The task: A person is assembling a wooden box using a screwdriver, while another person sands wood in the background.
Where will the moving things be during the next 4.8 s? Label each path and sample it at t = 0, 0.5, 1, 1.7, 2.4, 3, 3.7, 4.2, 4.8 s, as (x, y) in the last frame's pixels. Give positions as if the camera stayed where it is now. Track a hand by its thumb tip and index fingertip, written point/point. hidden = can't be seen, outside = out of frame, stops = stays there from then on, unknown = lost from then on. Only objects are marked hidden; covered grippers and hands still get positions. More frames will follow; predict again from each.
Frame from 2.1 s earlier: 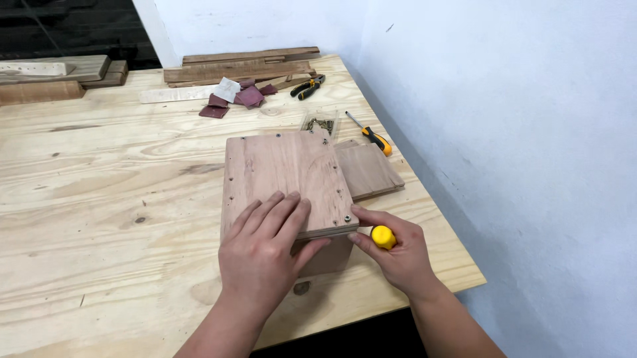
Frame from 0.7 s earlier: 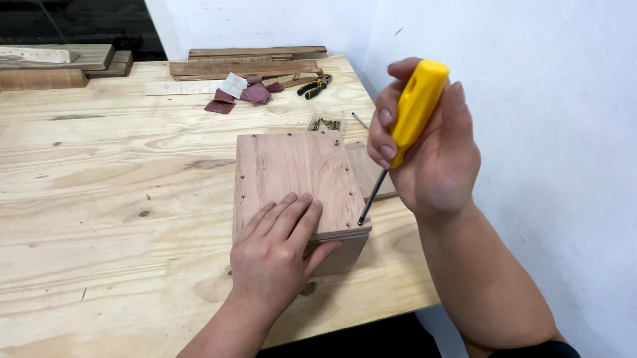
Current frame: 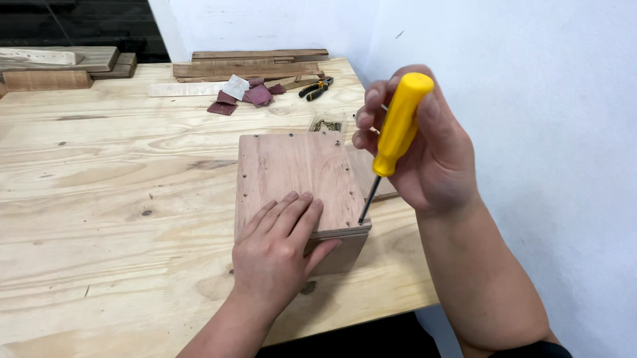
yellow-handled screwdriver: (392, 149) (393, 150) (482, 134) (393, 249) (479, 179) (414, 148) (392, 145) (386, 147) (445, 199)
left hand: (339, 234)/(318, 205) (340, 232)/(318, 205) (339, 233)/(318, 206) (338, 233)/(318, 205) (339, 233)/(317, 206) (338, 236)/(317, 207) (338, 236)/(316, 208) (338, 235)/(315, 207) (350, 235)/(337, 213)
right hand: (422, 98)/(396, 93) (410, 102)/(397, 89) (561, 61)/(535, 70) (371, 231)/(357, 202) (550, 153)/(511, 135) (463, 96)/(421, 97) (455, 62)/(378, 77) (438, 89)/(364, 81) (414, 203)/(414, 191)

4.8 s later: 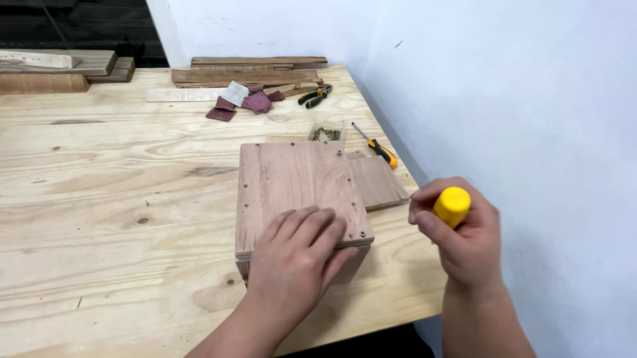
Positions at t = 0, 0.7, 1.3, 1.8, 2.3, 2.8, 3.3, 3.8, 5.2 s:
yellow-handled screwdriver: (450, 211) (433, 245) (390, 216) (351, 236) (345, 267) (398, 220) (415, 229) (411, 229) (351, 241)
partly assembled plywood box: (302, 206) (312, 208) (305, 205) (286, 201) (279, 225) (279, 227) (283, 243) (260, 197) (195, 212)
small plywood panel: (377, 182) (377, 182) (377, 182) (377, 182) (377, 182) (377, 182) (377, 182) (377, 182) (358, 185)
left hand: (355, 246)/(342, 223) (289, 234)/(267, 198) (262, 213)/(269, 195) (276, 264)/(255, 247) (276, 265)/(259, 253) (275, 275)/(262, 249) (237, 287)/(238, 256) (181, 191)/(180, 193) (122, 221)/(141, 207)
right hand: (419, 214)/(420, 202) (400, 242)/(404, 238) (363, 213)/(364, 212) (328, 252)/(330, 244) (327, 287)/(334, 281) (377, 225)/(370, 212) (387, 240)/(384, 224) (384, 234)/(379, 223) (365, 223)/(358, 173)

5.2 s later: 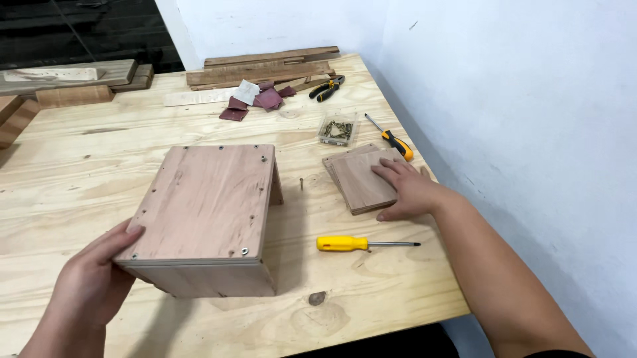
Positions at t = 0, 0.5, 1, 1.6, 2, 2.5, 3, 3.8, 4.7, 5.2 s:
partly assembled plywood box: (207, 217) (205, 217) (204, 219) (204, 219) (204, 219) (169, 218) (171, 227) (175, 201) (188, 218) (184, 220)
small plywood panel: (373, 180) (367, 169) (356, 189) (356, 229) (349, 199) (263, 226) (252, 241) (256, 238) (260, 244) (259, 245)
left hand: (136, 231)/(155, 215) (128, 230)/(137, 230) (270, 319)/(265, 301) (336, 277)/(329, 247) (259, 260)/(246, 219) (187, 253)/(189, 219) (207, 267)/(205, 239) (118, 216)/(121, 178) (226, 254)/(227, 228) (225, 254)/(225, 231)
right hand: (381, 220)/(372, 168) (385, 170)/(382, 160) (382, 179)/(390, 166) (374, 193)/(363, 202) (375, 185)/(378, 161) (288, 191)/(284, 175) (273, 192)/(269, 185) (269, 181)/(268, 191) (264, 211)/(274, 187) (266, 312)/(276, 216)

